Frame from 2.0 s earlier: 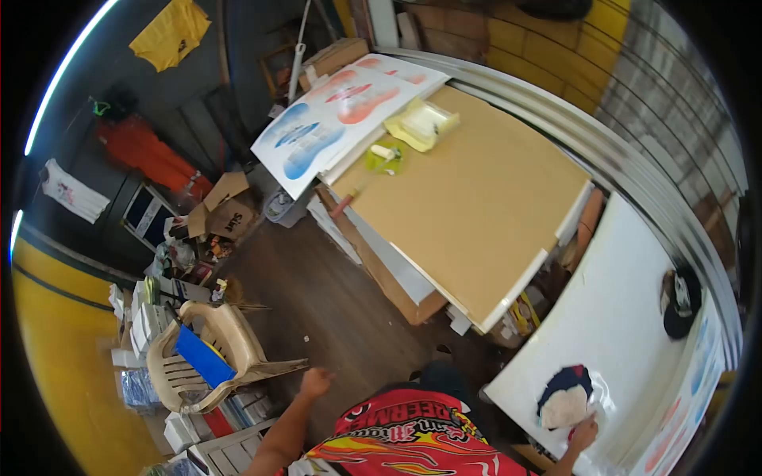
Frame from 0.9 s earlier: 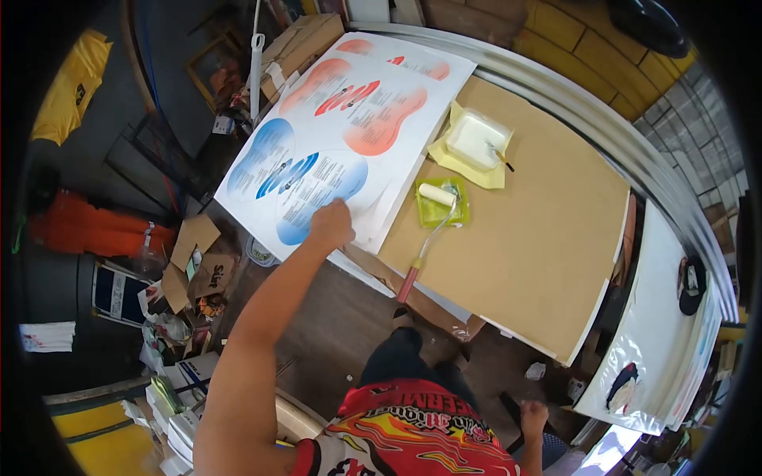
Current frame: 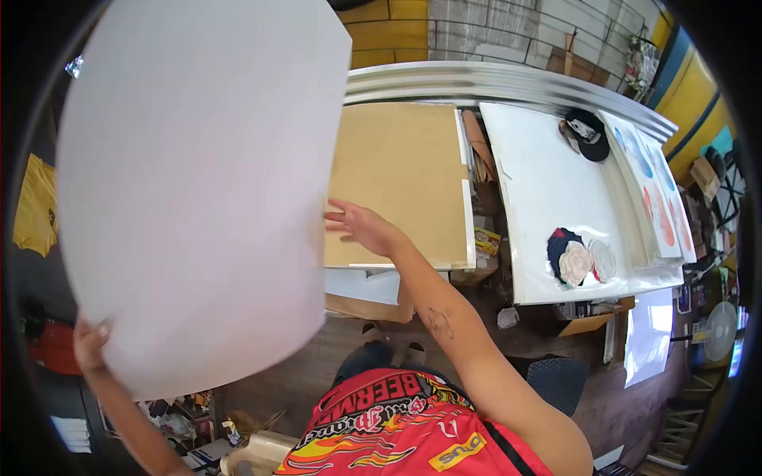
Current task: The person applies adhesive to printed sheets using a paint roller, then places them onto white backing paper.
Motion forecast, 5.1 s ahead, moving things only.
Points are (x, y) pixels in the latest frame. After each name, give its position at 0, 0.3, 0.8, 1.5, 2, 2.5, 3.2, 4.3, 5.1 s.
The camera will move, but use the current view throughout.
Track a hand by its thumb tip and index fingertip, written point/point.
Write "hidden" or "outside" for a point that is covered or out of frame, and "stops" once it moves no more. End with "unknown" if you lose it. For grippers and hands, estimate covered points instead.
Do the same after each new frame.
large sheet with red and blue print and white back: (202, 190) (331, 192) (335, 206) (401, 199) (382, 191) (367, 193) (383, 191) (389, 202) (382, 212)
navy and cream cloth rag: (570, 257) (570, 257) (570, 257) (570, 257) (570, 257) (570, 257) (409, 205) (423, 196) (413, 190)
left hand: (101, 334)/(99, 301) (247, 251)/(254, 220) (260, 186)/(267, 170) (324, 210)/(327, 187) (348, 202)/(347, 201) (354, 204)/(352, 197) (356, 215)/(352, 207) stops
right hand: (341, 216)/(331, 203) (412, 236)/(425, 239) (438, 274)/(436, 266) (497, 199)/(488, 198) (360, 224)/(365, 184) (515, 223)/(541, 208) (414, 216)/(404, 199) (421, 197)/(414, 189) (415, 190)/(406, 180)

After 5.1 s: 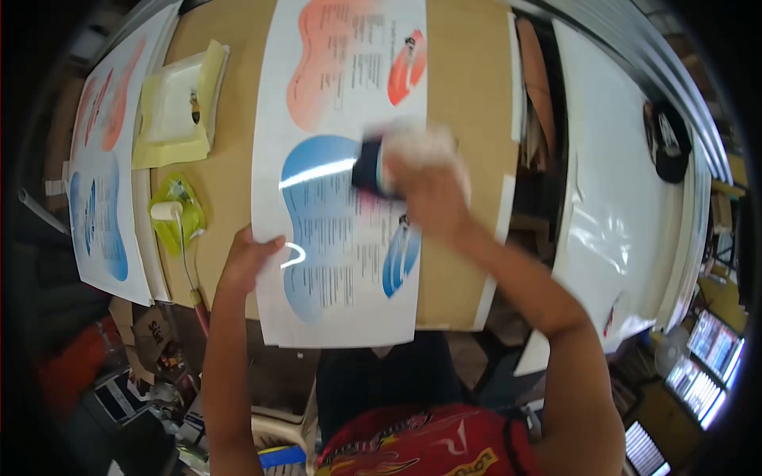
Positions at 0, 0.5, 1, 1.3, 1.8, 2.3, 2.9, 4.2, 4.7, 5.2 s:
large sheet with red and blue print and white back: (339, 161) (339, 168) (424, 186) (367, 155) (368, 148) (366, 169) (369, 166) (374, 130) stops
navy and cream cloth rag: (402, 163) (603, 263) (621, 269) stops
small paint roller: (186, 262) (186, 262) (186, 262) (186, 262) (186, 262) (186, 262) (186, 262) (183, 262) (202, 259) (202, 257)
left hand: (283, 239)/(281, 222) (258, 258)/(257, 217) (365, 297)/(379, 172) (205, 259)/(192, 203) (225, 229)/(213, 192) (223, 233)/(210, 203) (223, 226)/(214, 201) (182, 310)/(170, 297) (171, 247)/(177, 252) (172, 246)/(178, 253)
right hand: (409, 188)/(393, 162) (591, 300)/(623, 277) (481, 288)/(496, 242) (491, 275)/(504, 252) (488, 259)/(512, 228) (485, 252)/(509, 222) (489, 247)/(513, 217) (184, 302)/(215, 287) (208, 321)/(213, 310) (216, 324)/(214, 317)

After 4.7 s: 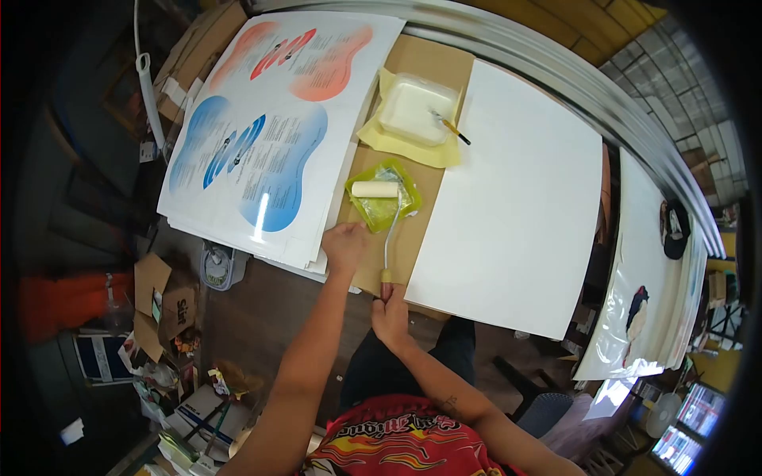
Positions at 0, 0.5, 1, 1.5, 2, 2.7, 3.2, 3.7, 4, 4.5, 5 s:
small paint roller: (388, 244) (393, 243) (520, 223) (591, 150) (589, 138) (589, 134) (602, 152) (587, 137) (589, 142) (594, 151) (602, 163)
left hand: (361, 222)/(361, 229) (367, 221)/(369, 230) (362, 222)/(359, 228) (528, 188)/(525, 153) (526, 190)/(524, 152) unknown
right hand: (379, 300)/(389, 291) (391, 303)/(390, 297) (483, 290)/(481, 288) (579, 182)/(584, 172) (579, 171)/(584, 160) (581, 168)/(585, 156) (590, 184)/(595, 173) (578, 169)/(582, 157) (581, 177)/(585, 164) (586, 184)/(591, 173) (595, 194)/(601, 180)

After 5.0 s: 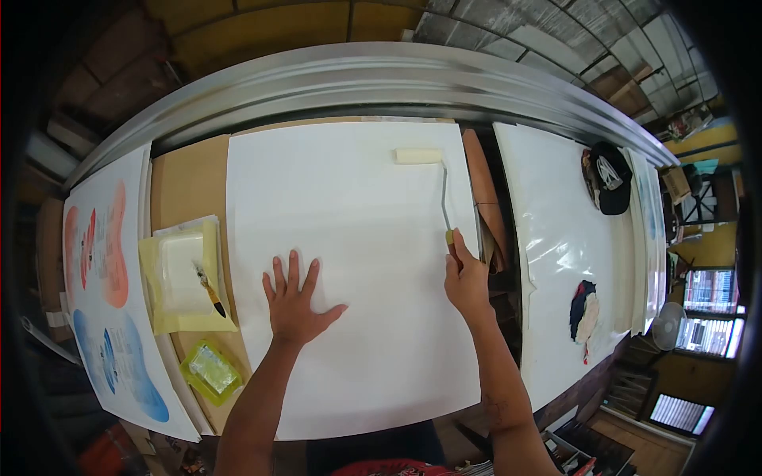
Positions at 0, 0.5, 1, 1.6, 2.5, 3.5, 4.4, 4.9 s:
small paint roller: (444, 205) (470, 169) (481, 372) (451, 262) (421, 320) (424, 433) (458, 374) (448, 327)
left hand: (338, 306)/(315, 259) (336, 306)/(317, 261) (337, 305)/(318, 259) (334, 305)/(316, 259) (315, 292)/(300, 259) (323, 290)/(305, 260) (354, 355)/(341, 328) (352, 355)/(340, 327)
right hand: (453, 246)/(457, 220) (474, 215)/(478, 192) (489, 412)/(495, 389) (465, 315)/(468, 286) (437, 378)/(438, 349) (426, 472)/(433, 455) (454, 414)/(464, 394) (451, 370)/(455, 346)

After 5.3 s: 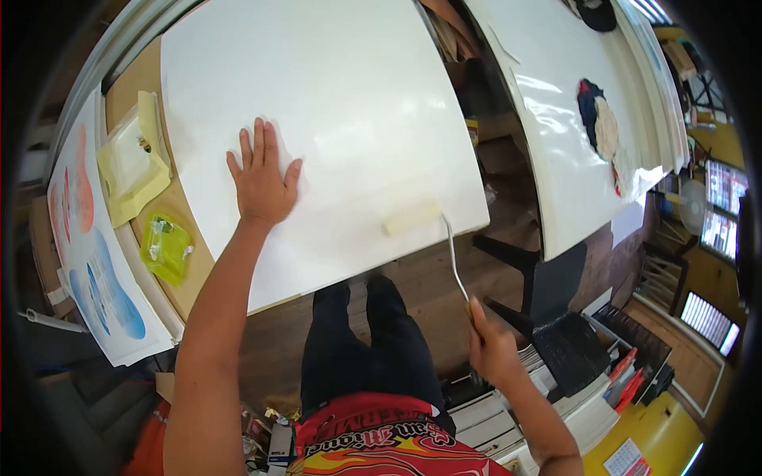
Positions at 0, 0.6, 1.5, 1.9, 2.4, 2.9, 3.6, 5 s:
small paint roller: (455, 269) (436, 67) (494, 247) (473, 145) (509, 296) (478, 158) (404, 82) (406, 222)
right hand: (477, 331)/(476, 299) (446, 119)/(447, 85) (504, 311)/(513, 279) (485, 207)/(488, 173) (512, 354)/(522, 330) (491, 217)/(494, 183) (435, 143)/(433, 115) (435, 294)/(431, 255)

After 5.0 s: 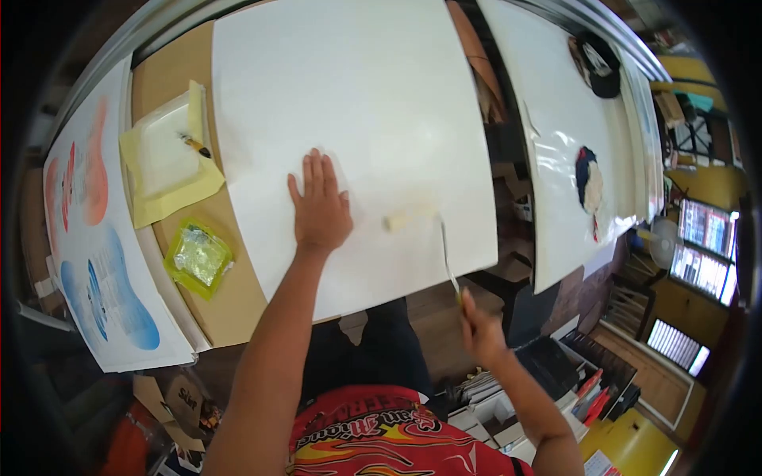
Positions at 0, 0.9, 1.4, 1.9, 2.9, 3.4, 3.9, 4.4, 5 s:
small paint roller: (446, 262) (452, 53) (485, 61) (473, 15) (419, 13) (405, 58) (470, 234) (472, 49) (482, 339)
left hand: (342, 192)/(324, 158) (345, 194)/(327, 158) (343, 195)/(323, 157) (343, 193)/(323, 156) (342, 195)/(322, 157) (342, 193)/(323, 157) (344, 194)/(324, 158) (343, 193)/(325, 155) (342, 250)/(310, 211)
right hand: (464, 318)/(467, 290) (458, 94)/(462, 77) (502, 106)/(502, 84) (491, 47)/(487, 43) (438, 46)/(437, 37) (428, 94)/(425, 73) (486, 290)/(487, 263) (483, 77)/(483, 72) (490, 385)/(497, 365)

